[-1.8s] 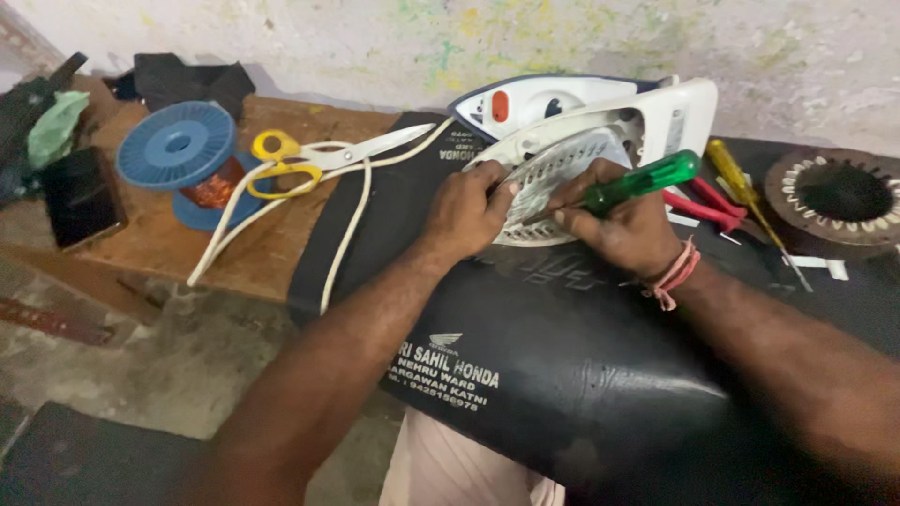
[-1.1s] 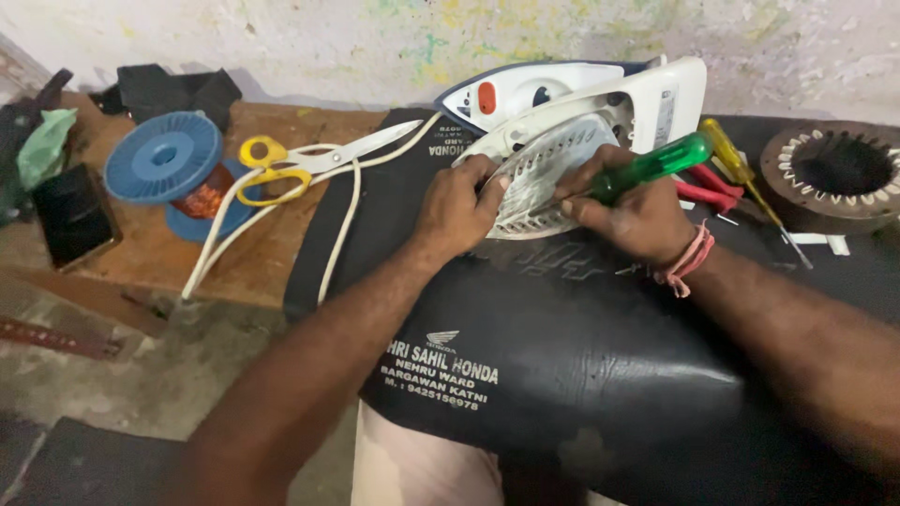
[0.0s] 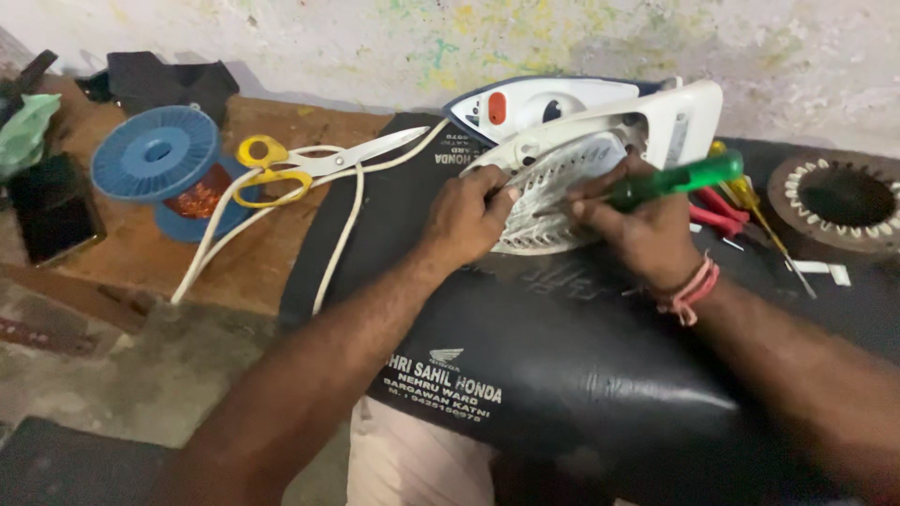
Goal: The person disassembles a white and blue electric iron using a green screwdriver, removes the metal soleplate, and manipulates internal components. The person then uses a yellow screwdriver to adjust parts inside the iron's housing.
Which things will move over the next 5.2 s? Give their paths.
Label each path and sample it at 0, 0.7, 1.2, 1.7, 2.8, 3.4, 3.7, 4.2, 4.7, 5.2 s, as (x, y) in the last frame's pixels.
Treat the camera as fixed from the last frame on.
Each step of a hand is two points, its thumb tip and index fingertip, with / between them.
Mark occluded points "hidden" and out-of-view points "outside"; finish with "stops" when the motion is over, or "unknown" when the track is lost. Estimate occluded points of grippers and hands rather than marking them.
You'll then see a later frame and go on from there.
green-handled screwdriver: (654, 184) (645, 201) (609, 217) (631, 215) (614, 224) (624, 219) (639, 208) (609, 187) (419, 171) (477, 157)
left hand: (515, 190)/(506, 187) (513, 189)/(504, 187) (515, 191)/(504, 191) (514, 191)/(507, 188) (513, 193)/(504, 191) (511, 193)/(502, 191) (511, 189)/(507, 183) (550, 234)/(557, 208) (487, 214)/(481, 208) (514, 212)/(503, 213)
right hand: (580, 209)/(585, 198) (570, 213)/(574, 202) (555, 224)/(563, 217) (561, 221)/(565, 210) (553, 226)/(555, 216) (563, 228)/(562, 216) (565, 216)/(571, 205) (572, 240)/(582, 225) (600, 209)/(634, 172) (601, 218)/(636, 161)

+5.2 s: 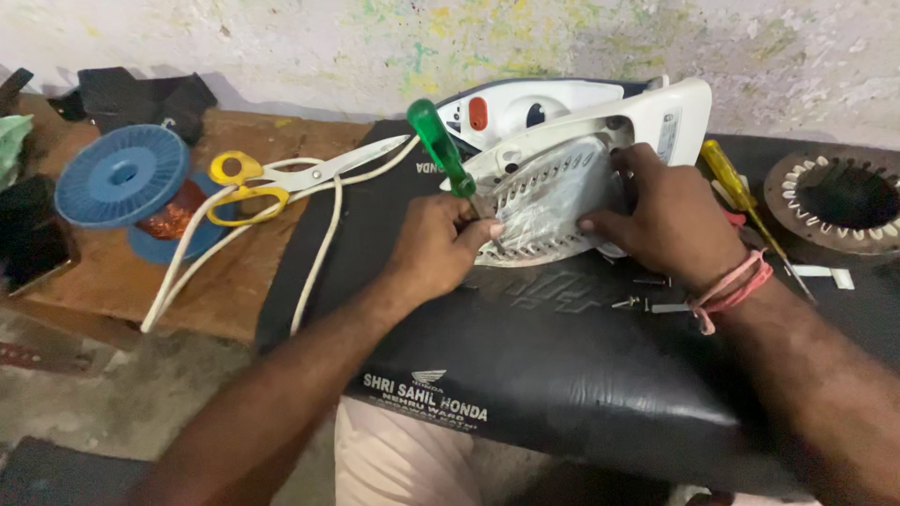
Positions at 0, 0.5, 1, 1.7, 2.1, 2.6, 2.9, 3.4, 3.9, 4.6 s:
green-handled screwdriver: (453, 166) (450, 160) (438, 154) (454, 163) (432, 151) (438, 146) (443, 145) (452, 147) (465, 152) (473, 149)
left hand: (494, 223)/(483, 224) (495, 216)/(483, 215) (495, 211)/(486, 209) (495, 218)/(482, 218) (487, 208)/(474, 208) (492, 202)/(479, 205) (497, 207)/(479, 210) (504, 206)/(484, 211) (509, 212)/(487, 215) (514, 215)/(496, 216)

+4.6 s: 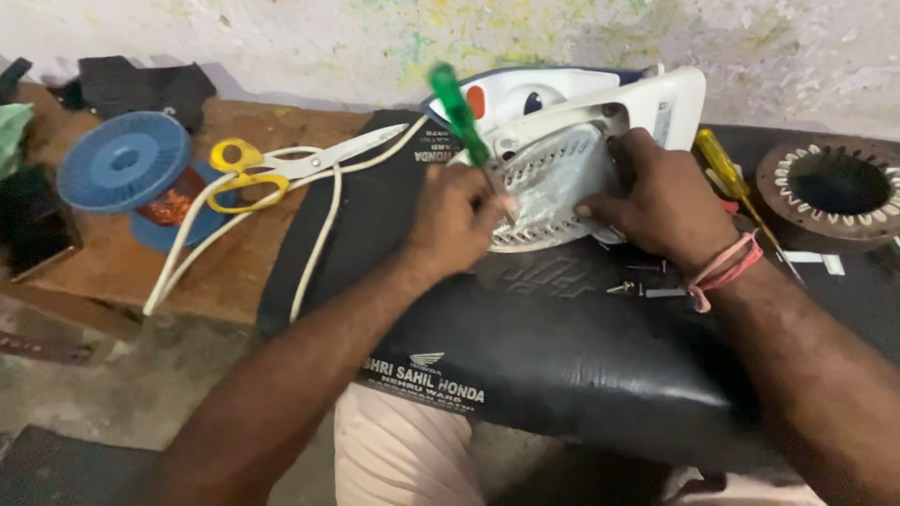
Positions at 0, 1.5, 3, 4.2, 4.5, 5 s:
green-handled screwdriver: (472, 141) (484, 156) (475, 126) (495, 144) (491, 139) (492, 113)

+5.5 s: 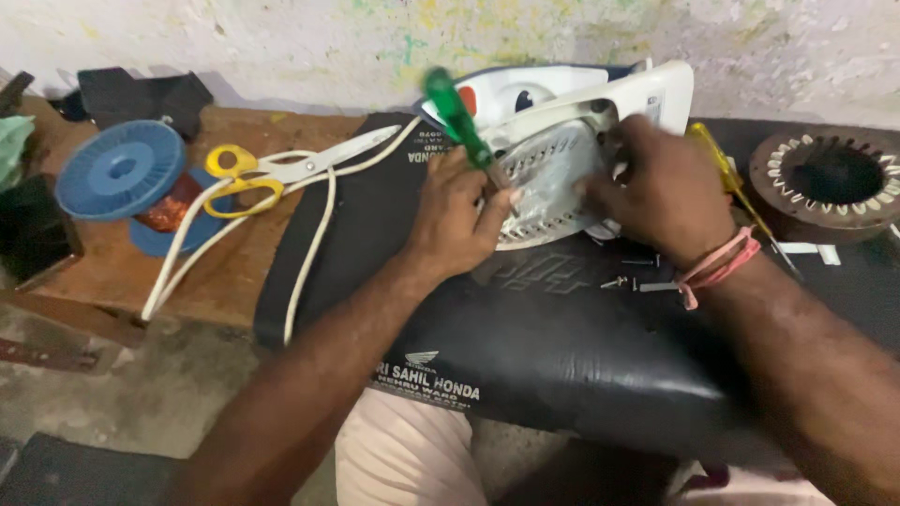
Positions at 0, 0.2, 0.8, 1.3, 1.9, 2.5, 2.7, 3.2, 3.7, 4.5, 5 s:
green-handled screwdriver: (472, 141) (476, 177) (649, 194) (665, 146) (648, 165) (659, 151) (610, 173) (620, 176) (633, 165) (601, 189) (648, 160)
left hand: (511, 196)/(496, 200) (509, 208)/(510, 197) (518, 210)/(508, 205) (472, 190)/(470, 174) (493, 195)/(476, 179) stops
right hand: (586, 186)/(617, 141) (560, 212)/(572, 169) (563, 227)/(565, 200) (592, 162)/(595, 160) (570, 199)/(568, 194) (564, 183)/(567, 187) (548, 204)/(558, 205) (551, 198)/(565, 199) (553, 196)/(566, 202) (552, 206)/(568, 210) (555, 191)/(569, 197)

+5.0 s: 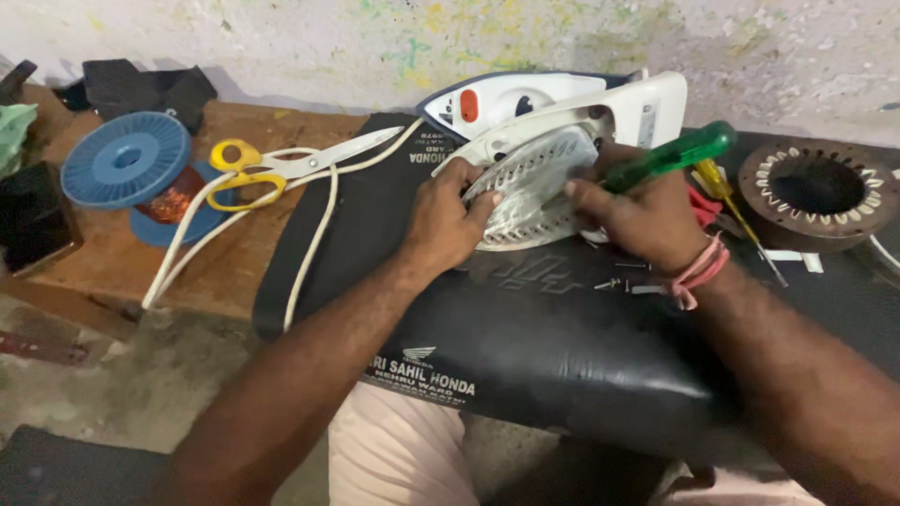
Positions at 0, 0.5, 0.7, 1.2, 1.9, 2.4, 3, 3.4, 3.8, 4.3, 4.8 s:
green-handled screwdriver: (644, 166) (590, 190) (672, 156) (583, 194) (572, 194) (674, 149) (631, 162) (667, 150) (674, 145) (576, 187) (595, 190)
left hand: (492, 196)/(476, 182) (494, 193)/(476, 180) (491, 194)/(474, 180) (481, 185)/(475, 181) stops
right hand: (554, 193)/(567, 199) (551, 207)/(558, 206) (583, 161)/(591, 174) (541, 195)/(552, 199) (533, 194)/(544, 199) (579, 156)/(583, 170) (561, 168)/(569, 177) (572, 160)/(576, 175) (576, 155)/(579, 165) (527, 186)/(535, 189) (525, 208)/(535, 209)

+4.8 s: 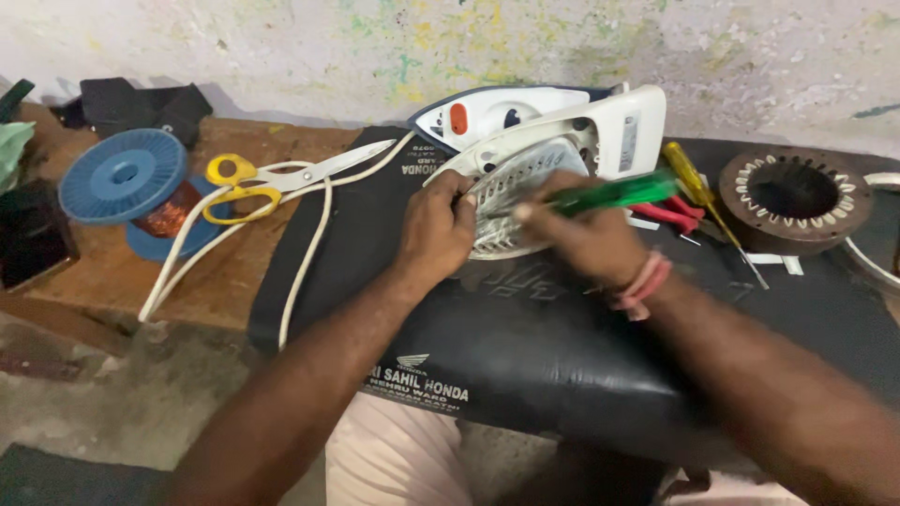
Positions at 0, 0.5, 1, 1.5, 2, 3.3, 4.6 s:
green-handled screwdriver: (588, 198) (596, 189) (385, 210) (455, 233) (424, 240) (426, 271) (418, 289)
left hand: (470, 193)/(468, 189) (527, 238)/(528, 201) (438, 230)/(440, 233) (477, 245)/(471, 237) (465, 238)/(462, 231) (453, 268)/(452, 260) (446, 272)/(446, 262)
right hand: (520, 217)/(529, 218) (537, 232)/(548, 221) (567, 201)/(598, 176) (568, 219)/(596, 169) stops

